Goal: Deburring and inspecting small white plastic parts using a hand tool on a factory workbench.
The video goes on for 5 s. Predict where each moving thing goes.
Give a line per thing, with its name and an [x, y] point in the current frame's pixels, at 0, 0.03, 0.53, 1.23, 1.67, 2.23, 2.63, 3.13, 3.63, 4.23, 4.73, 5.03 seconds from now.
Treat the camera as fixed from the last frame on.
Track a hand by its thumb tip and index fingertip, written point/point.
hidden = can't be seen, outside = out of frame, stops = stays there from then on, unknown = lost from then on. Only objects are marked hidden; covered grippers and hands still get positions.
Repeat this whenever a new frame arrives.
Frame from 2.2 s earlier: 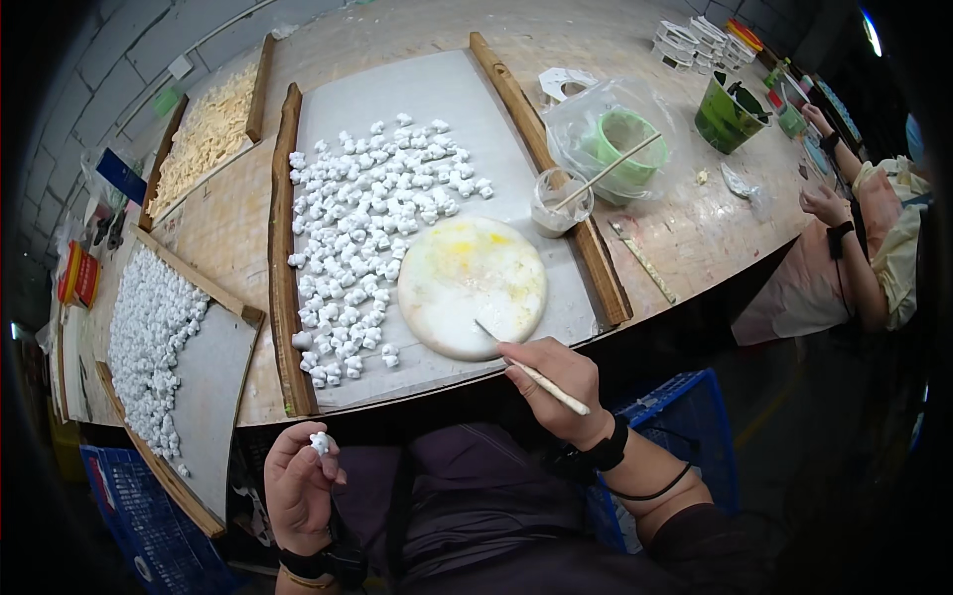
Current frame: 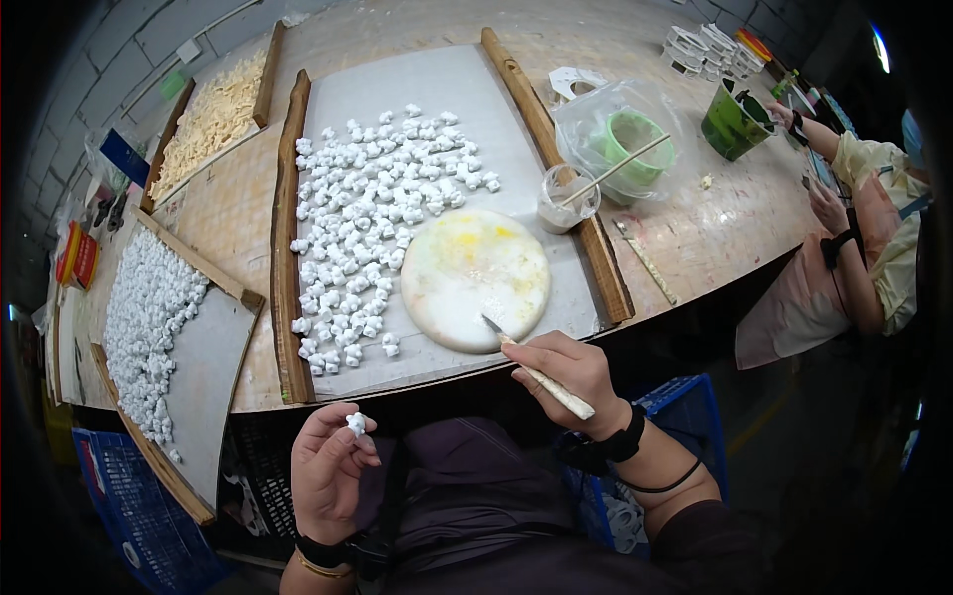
deburring knife with white wrapped handle: [541, 373] [543, 374] [541, 390] [544, 378] [545, 372] [544, 377] [557, 373] [489, 449] [482, 461] [478, 471] [485, 468] [484, 458]
small white plastic part: [355, 424] [356, 424] [358, 425] [360, 425] [365, 427] [371, 429] [385, 421] [391, 432] [398, 441] [396, 443] stops
right hand: [520, 369]/[511, 347] [522, 369]/[512, 347] [531, 382]/[516, 365] [526, 376]/[516, 355] [526, 367]/[518, 346] [528, 374]/[519, 356] [551, 377]/[533, 359] [481, 466]/[465, 445] [474, 472]/[451, 458] [473, 475]/[448, 469] [479, 475]/[456, 462] [469, 470]/[449, 449]

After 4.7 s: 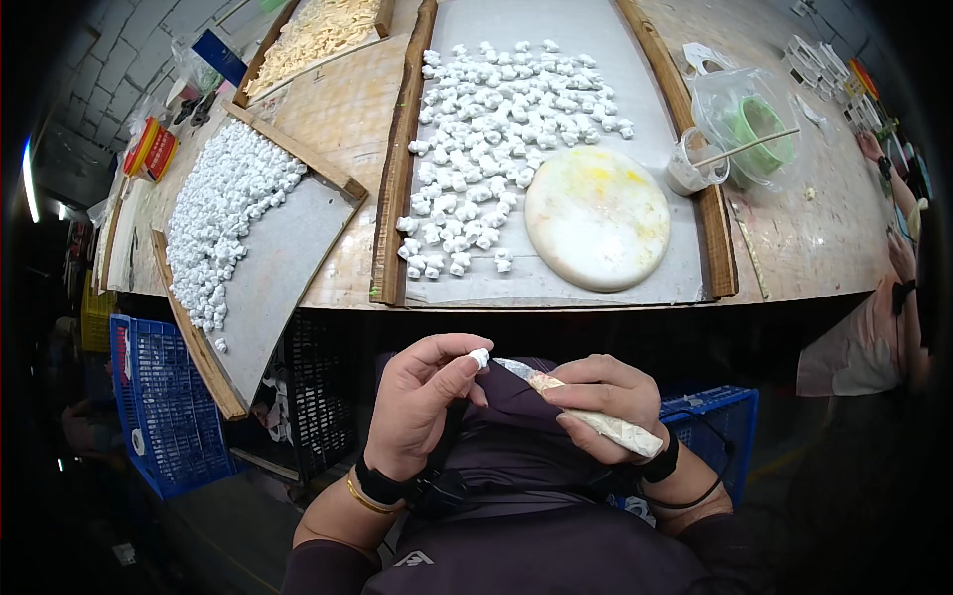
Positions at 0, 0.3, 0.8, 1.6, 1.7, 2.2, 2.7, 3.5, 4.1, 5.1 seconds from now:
deburring knife with white wrapped handle: [576, 406] [580, 393] [576, 401] [570, 403] [572, 403] [574, 403] [569, 398] [556, 409] [568, 395] [605, 385]
small white plastic part: [478, 357] [480, 359] [484, 360] [487, 359] [487, 358] [482, 355] [483, 358] [486, 356] [479, 348] [343, 162]
left hand: [471, 360]/[487, 342] [479, 366]/[488, 344] [479, 366]/[491, 345] [477, 363]/[494, 344] [477, 362]/[492, 343] [480, 367]/[485, 340] [482, 365]/[487, 341] [475, 358]/[491, 342] [470, 351]/[481, 332] [363, 159]/[357, 143]
right hand: [564, 413]/[551, 392] [559, 405]/[549, 376] [562, 408]/[547, 385] [557, 403]/[546, 385] [559, 403]/[548, 386] [562, 405]/[553, 386] [551, 406]/[542, 380] [547, 402]/[534, 395] [553, 390]/[546, 376] [589, 387]/[589, 363]

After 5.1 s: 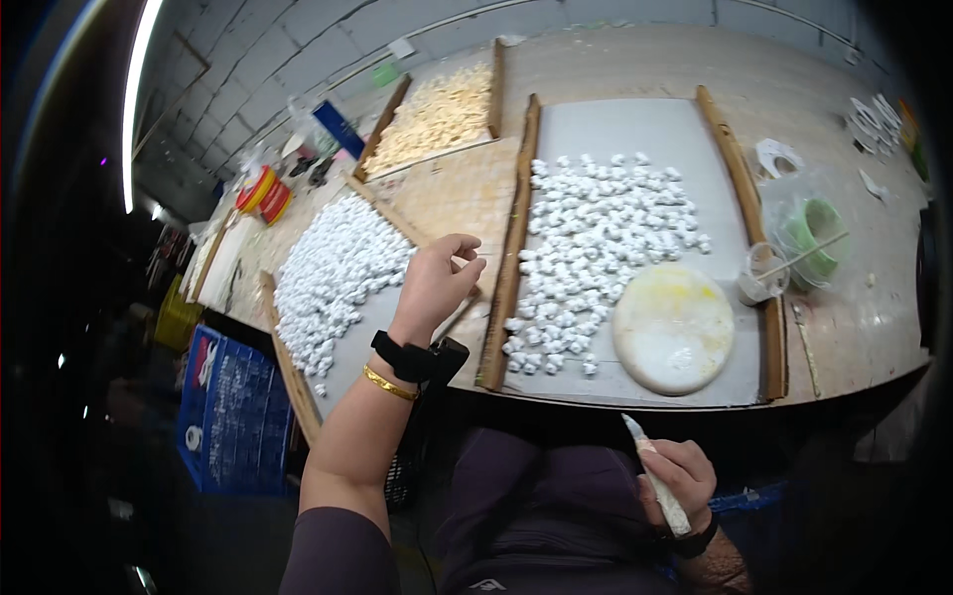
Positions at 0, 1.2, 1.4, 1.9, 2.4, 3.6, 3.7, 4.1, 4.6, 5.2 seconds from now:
deburring knife with white wrapped handle: [657, 475] [648, 475] [638, 476] [634, 483] [697, 444] [697, 427] [698, 427] [702, 428] [669, 466] [662, 469]
small white plastic part: hidden [353, 316] [359, 333] [404, 382] [503, 412] [605, 416] stops
left hand: [478, 262]/[473, 245] [359, 321]/[353, 316] [360, 342]/[356, 323] [401, 393]/[403, 368] [495, 422]/[503, 399] [598, 420]/[598, 405] stops
right hand: [644, 476]/[646, 455] [636, 480]/[633, 458] [628, 480]/[625, 458] [622, 486]/[621, 464] [682, 444]/[681, 419] [685, 418]/[694, 394] [685, 419]/[692, 394] [699, 430]/[684, 412] [651, 474]/[654, 443] [647, 474]/[649, 447]

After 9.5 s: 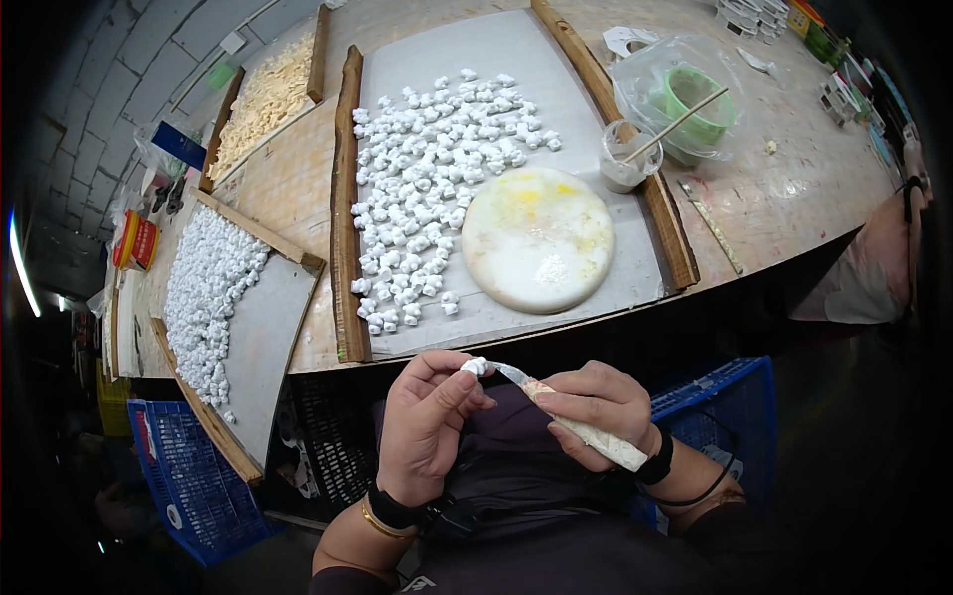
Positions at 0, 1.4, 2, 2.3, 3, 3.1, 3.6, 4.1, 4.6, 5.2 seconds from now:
deburring knife with white wrapped handle: [567, 416] [537, 413] [538, 417] [542, 410] [563, 418] [559, 421] [557, 420] [560, 418] [560, 416] [550, 416]
left hand: [465, 374]/[467, 362] [462, 371]/[450, 348] [457, 371]/[456, 353] [460, 371]/[456, 354] [461, 374]/[455, 351] [463, 374]/[456, 351] [474, 382]/[456, 349] [474, 382]/[452, 351] [447, 370]/[446, 352] [458, 374]/[454, 357]
right hand: [554, 419]/[540, 399] [534, 419]/[514, 403] [530, 424]/[515, 406] [534, 415]/[519, 398] [546, 419]/[536, 406] [542, 423]/[531, 410] [543, 420]/[529, 408] [546, 419]/[530, 407] [544, 416]/[533, 402] [538, 424]/[524, 402]

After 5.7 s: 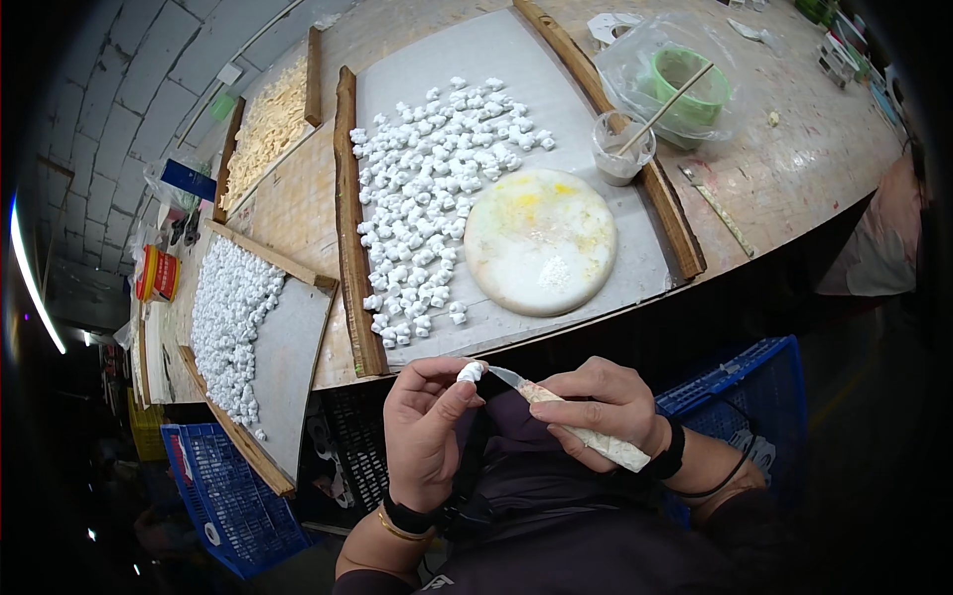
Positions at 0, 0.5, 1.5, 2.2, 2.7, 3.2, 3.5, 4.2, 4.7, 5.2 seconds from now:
deburring knife with white wrapped handle: [566, 418] [560, 413] [552, 422] [570, 407] [579, 401] [587, 395] [579, 388] [606, 379] [589, 385] [583, 395]
small white plastic part: [472, 372] [474, 374] hidden [418, 332] [379, 302] [349, 263] [337, 197] hidden hidden hidden

